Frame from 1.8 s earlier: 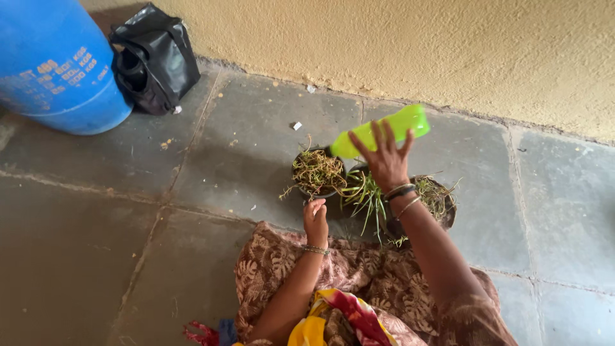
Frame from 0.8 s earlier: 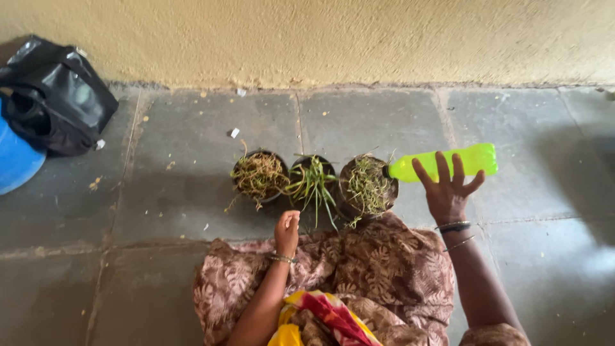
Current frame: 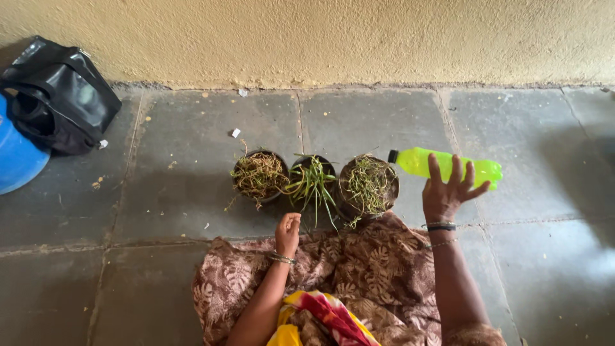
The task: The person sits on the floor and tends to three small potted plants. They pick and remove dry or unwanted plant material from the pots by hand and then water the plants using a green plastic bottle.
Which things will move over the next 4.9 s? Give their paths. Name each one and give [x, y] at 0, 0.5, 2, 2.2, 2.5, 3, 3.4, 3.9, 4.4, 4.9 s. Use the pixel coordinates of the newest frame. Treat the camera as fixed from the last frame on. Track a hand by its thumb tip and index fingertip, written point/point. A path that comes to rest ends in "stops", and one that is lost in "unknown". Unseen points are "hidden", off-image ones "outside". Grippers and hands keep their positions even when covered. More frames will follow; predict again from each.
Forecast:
green plastic bottle with black cap: [448, 168] [449, 175] [444, 192] stops
left hand: [298, 216]/[300, 215] [298, 218]/[300, 217] [337, 186]/[340, 183] [351, 155]/[351, 153] [365, 162]/[356, 157] [377, 205]/[363, 187] [373, 212]/[364, 195] [355, 194]/[341, 182] [372, 216]/[353, 197] [356, 208]/[348, 203]
right hand: [437, 171]/[423, 158] [433, 185]/[448, 164] [419, 165]/[420, 156] [363, 146]/[363, 139] [359, 167]/[355, 153] [376, 207]/[369, 185] [382, 211]/[376, 197] [361, 160]/[363, 149] [373, 202]/[375, 184] [399, 168]/[399, 162]

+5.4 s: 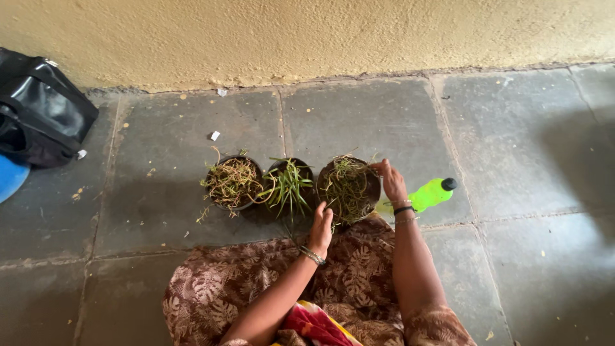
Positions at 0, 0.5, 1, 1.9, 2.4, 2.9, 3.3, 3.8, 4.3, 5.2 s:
left hand: [328, 209]/[323, 202] [343, 218]/[333, 203] [255, 162]/[262, 151] [299, 200]/[302, 188] [271, 203]/[271, 191] [264, 191]/[263, 181] [233, 188]/[232, 180] [192, 184]/[195, 178] [216, 185]/[219, 178] [262, 218]/[256, 229]
right hand: [386, 161]/[373, 165] [380, 181]/[384, 176] [276, 164]/[280, 150] [299, 225]/[296, 218] [275, 165]/[279, 150] [280, 203]/[277, 188] [297, 211]/[290, 205] [202, 175]/[202, 158] [235, 205]/[222, 187] [278, 171]/[278, 160]

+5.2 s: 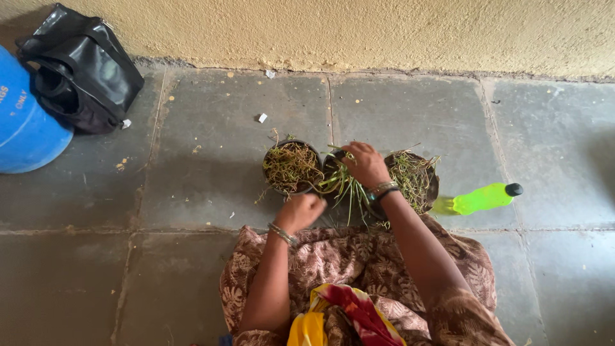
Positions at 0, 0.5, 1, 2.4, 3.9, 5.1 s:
left hand: [321, 203]/[313, 214] [331, 205]/[326, 188] [345, 206]/[332, 180] [370, 212]/[373, 202] [397, 173]/[396, 161] [392, 202]/[378, 184]
right hand: [342, 159]/[342, 148] [341, 194]/[339, 191] [371, 198]/[367, 198] [426, 161]/[424, 156] [406, 179]/[407, 165] [431, 162]/[434, 146]

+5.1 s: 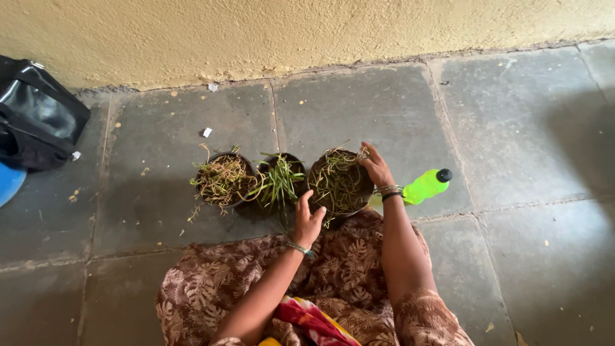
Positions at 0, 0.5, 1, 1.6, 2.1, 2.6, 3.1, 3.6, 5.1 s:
left hand: [324, 207]/[311, 191] [335, 213]/[312, 195] [331, 220]/[330, 211] [303, 164]/[290, 150] [280, 191]/[286, 172] [282, 210]/[285, 196] [287, 242]/[293, 225] [292, 163]/[277, 145] [280, 219]/[260, 193]
right hand: [362, 160]/[364, 144] [353, 181]/[351, 170] [355, 195]/[353, 189] [365, 166]/[364, 160] [317, 168]/[321, 150] [313, 203]/[313, 177] [330, 210]/[324, 193] [329, 209]/[325, 196] [305, 206]/[305, 193]

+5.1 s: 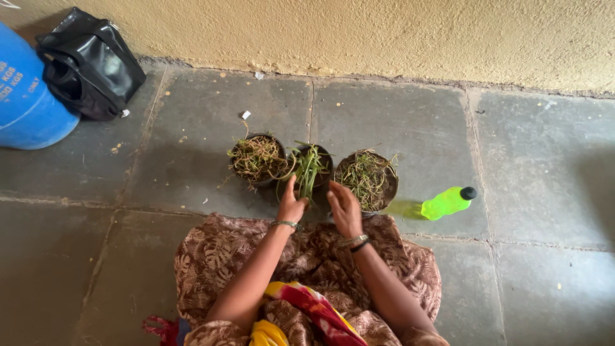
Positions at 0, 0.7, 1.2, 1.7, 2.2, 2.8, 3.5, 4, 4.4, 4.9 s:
left hand: [306, 201]/[292, 173] [279, 189]/[277, 186] [304, 215]/[305, 207] [309, 188]/[314, 195] [310, 200]/[318, 197] [314, 207]/[319, 206] [308, 197]/[314, 199] [309, 201]/[314, 200] [302, 219]/[302, 216] [313, 229]/[311, 222]
right hand: [333, 192]/[334, 181] [311, 196]/[306, 193] [308, 200]/[303, 204] [309, 222]/[307, 222] [314, 168]/[313, 162] [284, 176]/[290, 164] [312, 217]/[307, 204] [307, 232]/[301, 224] [316, 160]/[318, 154] [306, 188]/[310, 162]

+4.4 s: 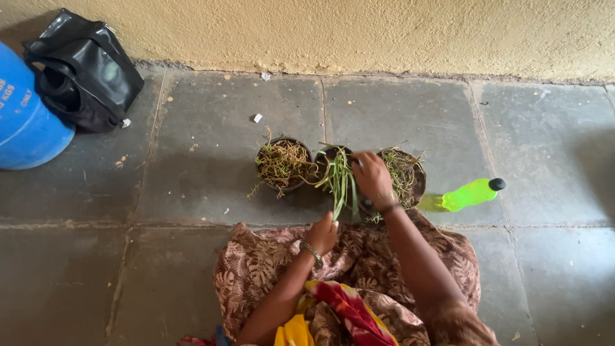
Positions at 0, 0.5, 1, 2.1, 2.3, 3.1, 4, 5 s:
left hand: [335, 223]/[332, 220] [348, 233]/[343, 225] [350, 214]/[345, 211] [385, 161]/[378, 153] [388, 171]/[379, 156] [375, 200]/[370, 182] [377, 210]/[359, 193] [237, 163]/[237, 156]
right hand: [353, 164]/[353, 157] [337, 191]/[341, 164] [348, 235]/[346, 216] [387, 147]/[388, 132] [385, 158]/[386, 143] [384, 203]/[384, 182] [407, 189]/[419, 174] [353, 165]/[350, 155]

